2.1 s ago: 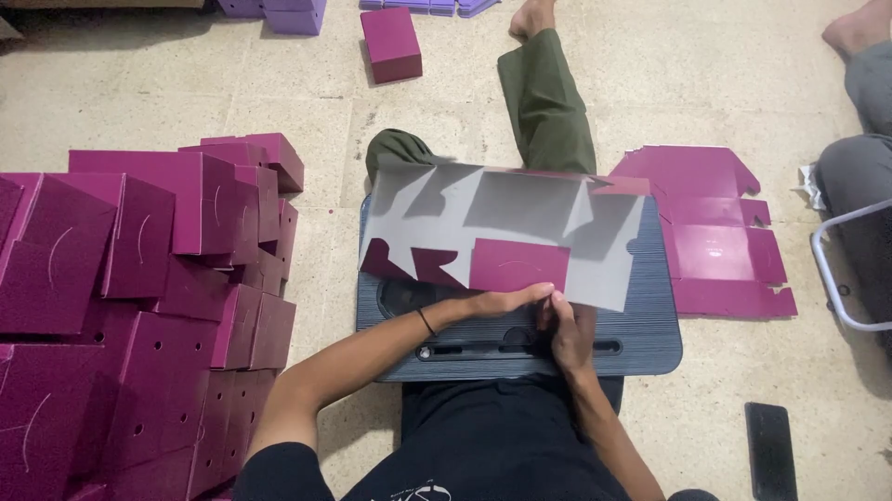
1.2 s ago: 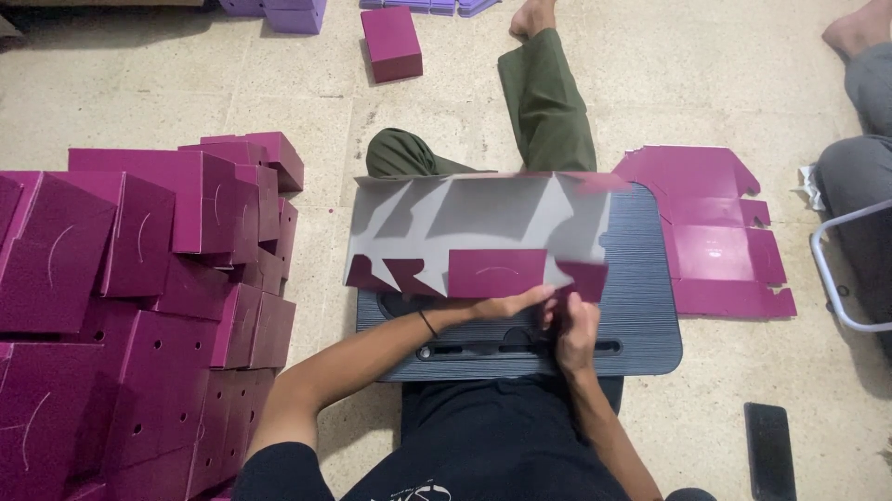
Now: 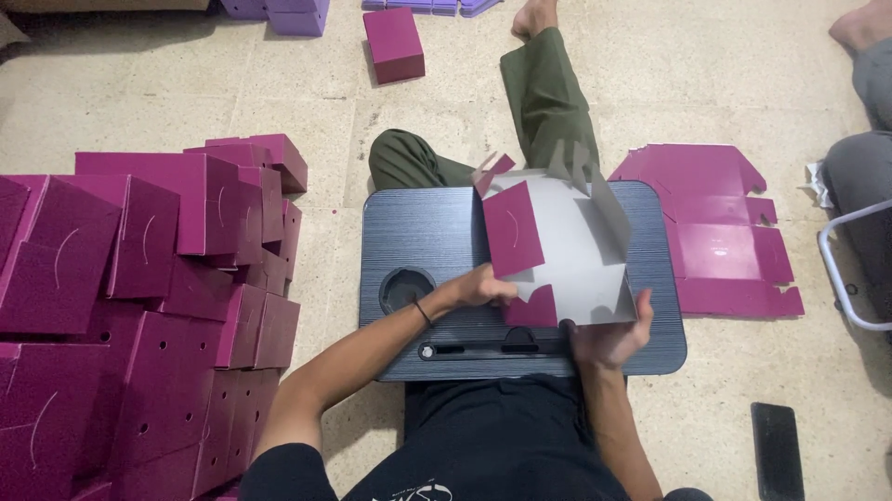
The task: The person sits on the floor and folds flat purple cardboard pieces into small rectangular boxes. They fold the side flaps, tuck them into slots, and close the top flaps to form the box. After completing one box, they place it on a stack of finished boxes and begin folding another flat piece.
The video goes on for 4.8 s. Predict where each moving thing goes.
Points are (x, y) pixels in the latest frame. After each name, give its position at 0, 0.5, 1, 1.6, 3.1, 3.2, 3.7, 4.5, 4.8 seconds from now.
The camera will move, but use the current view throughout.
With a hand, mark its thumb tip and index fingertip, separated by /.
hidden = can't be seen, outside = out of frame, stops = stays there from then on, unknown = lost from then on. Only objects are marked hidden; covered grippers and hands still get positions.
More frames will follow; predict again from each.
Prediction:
purple folding cardboard box: (555, 245) (582, 247) (609, 248) (607, 244) (575, 248) (575, 245) (558, 230) (557, 221) (557, 221)
left hand: (516, 299)/(510, 304) (513, 240)/(526, 238) (542, 273)/(539, 267) (546, 269)/(537, 287) (553, 279)/(545, 314) (556, 273)/(542, 311) (567, 301)/(560, 305) (554, 271)/(552, 267) (565, 269)/(553, 271)
right hand: (651, 290)/(606, 263) (549, 339)/(550, 297) (551, 287)/(541, 304) (548, 282)/(531, 314) (560, 287)/(532, 312) (556, 284)/(530, 307) (549, 296)/(550, 304) (564, 278)/(583, 259) (559, 283)/(577, 261)

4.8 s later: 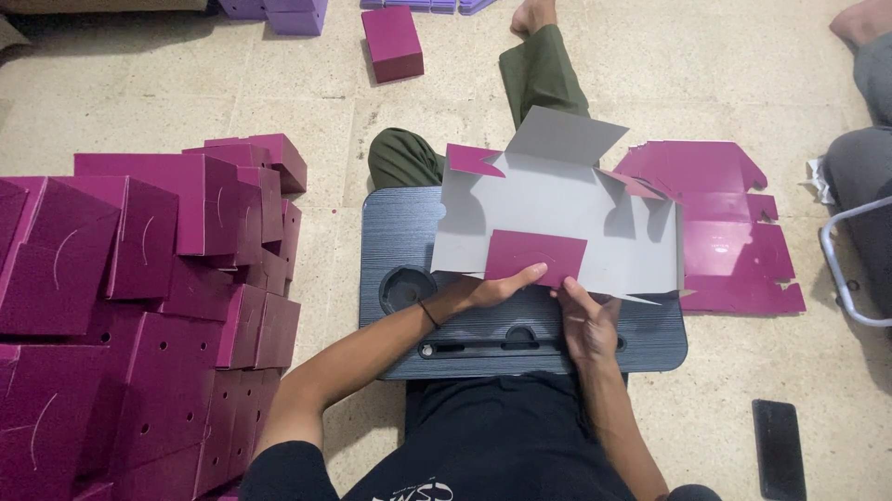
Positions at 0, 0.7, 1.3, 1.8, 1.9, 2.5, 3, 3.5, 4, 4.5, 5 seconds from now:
purple folding cardboard box: (557, 220) (543, 222) (537, 226) (540, 225) (540, 225) (542, 223) (543, 216) (535, 206) (531, 212) (520, 214) (511, 217)
left hand: (565, 267)/(554, 270) (558, 268)/(558, 265) (551, 268)/(552, 264) (548, 273)/(549, 269) (553, 273)/(554, 268) (561, 280)/(548, 279) (559, 272)/(547, 268) (549, 260)/(540, 268) (566, 293)/(561, 302) (560, 277)/(550, 304) (552, 289)/(545, 316)
right hand: (559, 282)/(577, 260) (553, 277)/(587, 244) (550, 280)/(580, 244) (556, 283)/(578, 253) (557, 282)/(577, 255) (557, 280)/(573, 260) (557, 275)/(570, 265) (573, 272)/(574, 284) (564, 273)/(550, 285) (555, 277)/(541, 291) (566, 285)/(541, 298)

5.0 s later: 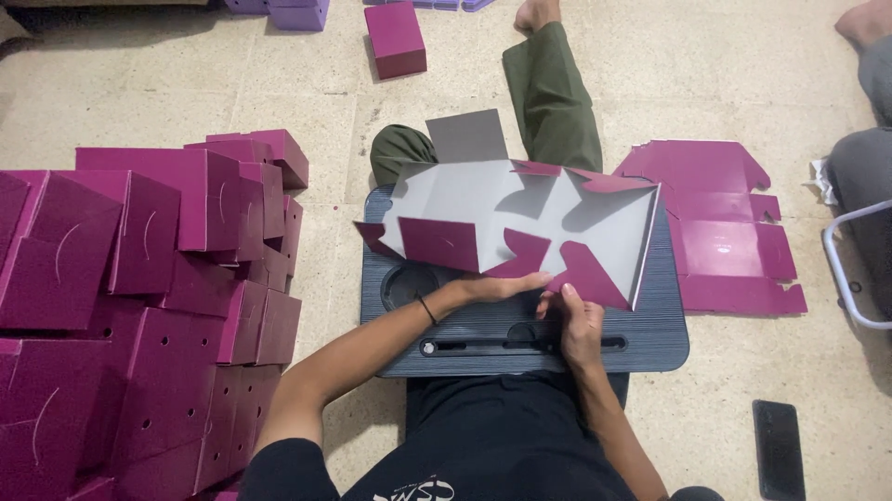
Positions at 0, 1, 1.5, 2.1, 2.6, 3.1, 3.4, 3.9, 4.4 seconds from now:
purple folding cardboard box: (513, 216) (533, 238) (545, 280) (504, 166) (535, 186) (521, 193) stops
left hand: (554, 288)/(547, 316) (490, 206)/(530, 226) (505, 288)/(485, 281) (510, 210)/(511, 225) (515, 212)/(504, 216) (528, 240)/(519, 241) (523, 235)/(509, 239) (529, 241)/(517, 238) (537, 254)/(533, 250)
right hand: (568, 284)/(542, 297) (655, 274)/(639, 266) (684, 264)/(664, 262) (578, 271)/(640, 244) (627, 269)/(610, 263) (598, 268)/(585, 261) (596, 268)/(600, 264) (592, 270)/(605, 267) (583, 269)/(583, 270)

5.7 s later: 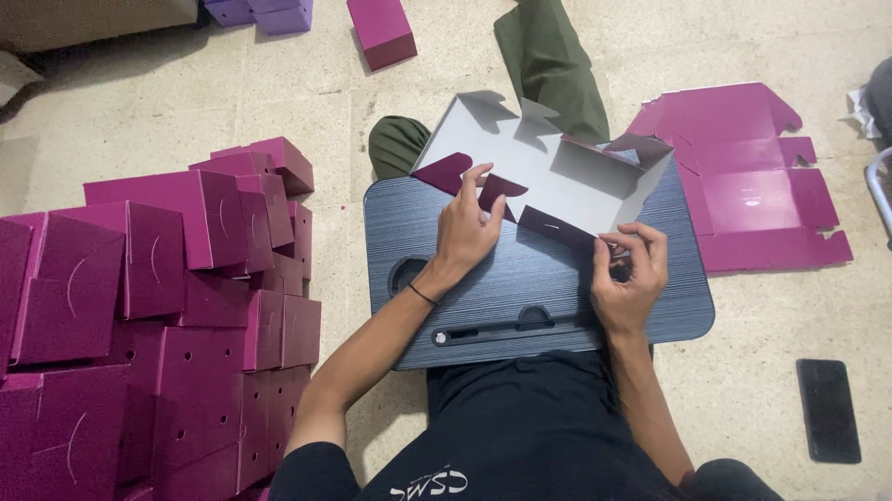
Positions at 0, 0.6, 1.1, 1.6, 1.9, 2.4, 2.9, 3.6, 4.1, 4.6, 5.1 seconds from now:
purple folding cardboard box: (544, 170) (541, 172) (540, 159) (539, 157) (548, 160) (593, 186) (576, 199) (560, 187) (547, 201) (550, 197) (592, 192)
left hand: (500, 200)/(488, 166) (501, 213)/(494, 161) (496, 193)/(502, 164) (524, 223)/(531, 201) (525, 220)/(533, 200) (554, 260)/(546, 242) (548, 246)/(527, 201) (545, 270)/(545, 256) (562, 273)/(551, 251) (556, 255)/(557, 246) (545, 257)/(551, 248)
right hand: (602, 238)/(603, 237) (605, 238)/(607, 233) (609, 235)/(614, 225) (598, 241)/(593, 236) (584, 248)/(576, 246) (616, 240)/(625, 228) (634, 244)/(641, 235) (591, 249)/(610, 209) (570, 256)/(598, 233) (592, 245)/(607, 239) (630, 236)/(647, 240)

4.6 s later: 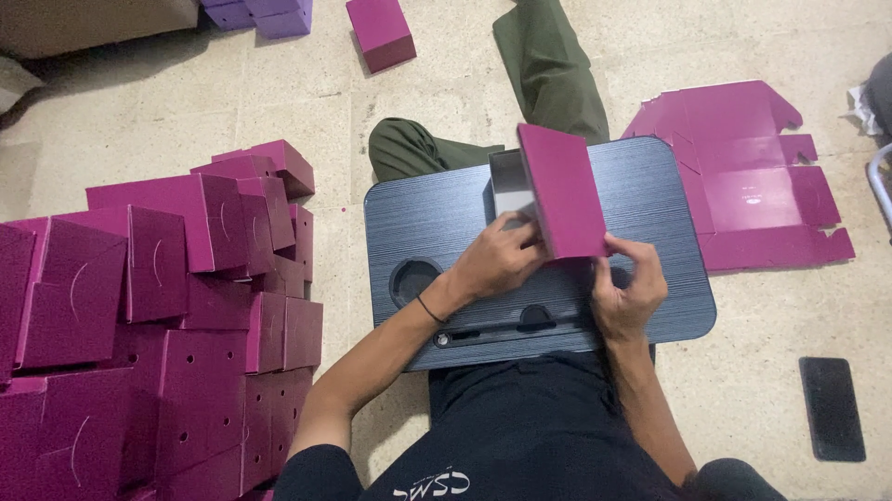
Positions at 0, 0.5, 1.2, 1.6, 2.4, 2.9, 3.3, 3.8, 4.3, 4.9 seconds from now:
purple folding cardboard box: (551, 198) (593, 192) (593, 178) (594, 182) (565, 179) (558, 179) (560, 181) (547, 227) (538, 233) (533, 238)
left hand: (557, 256)/(558, 247) (547, 257)/(552, 248) (545, 246)/(547, 241) (530, 236)/(549, 216) (544, 255)/(540, 251) (543, 234)/(539, 225) (557, 259)/(570, 260) (485, 212)/(477, 186) (504, 209)/(493, 170) (468, 204)/(468, 163)
right hand: (593, 245)/(609, 239) (632, 236)/(648, 240) (608, 254)/(604, 237) (604, 238)/(612, 238) (585, 244)/(587, 248) (584, 251)/(581, 252) (585, 252)/(587, 251) (603, 252)/(612, 244) (572, 263)/(621, 224) (610, 223)/(617, 196)

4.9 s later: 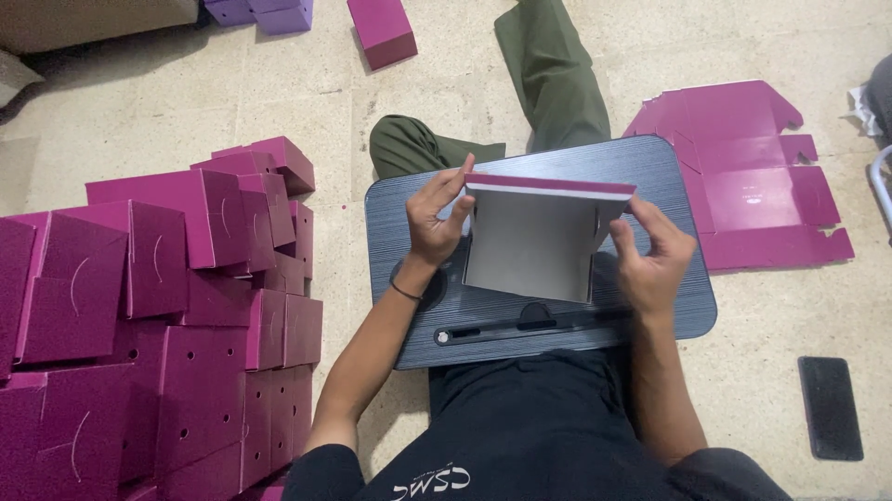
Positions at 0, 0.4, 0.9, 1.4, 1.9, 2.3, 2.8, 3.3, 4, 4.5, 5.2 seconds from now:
left hand: (471, 199)/(472, 158) (471, 198)/(473, 161) (475, 196)/(479, 162) (473, 197)/(476, 164) (476, 198)/(480, 164) (475, 199)/(480, 166) (471, 195)/(478, 163) (474, 196)/(482, 164) (485, 207)/(493, 182) (480, 223)/(496, 202) (499, 287)/(508, 280)
right hand: (614, 219)/(620, 193) (628, 215)/(624, 188) (611, 222)/(616, 191) (610, 223)/(617, 195) (602, 234)/(615, 199) (608, 230)/(616, 198) (616, 225)/(616, 193) (602, 234)/(613, 200) (598, 235)/(611, 203) (601, 241)/(610, 210) (595, 257)/(600, 246)

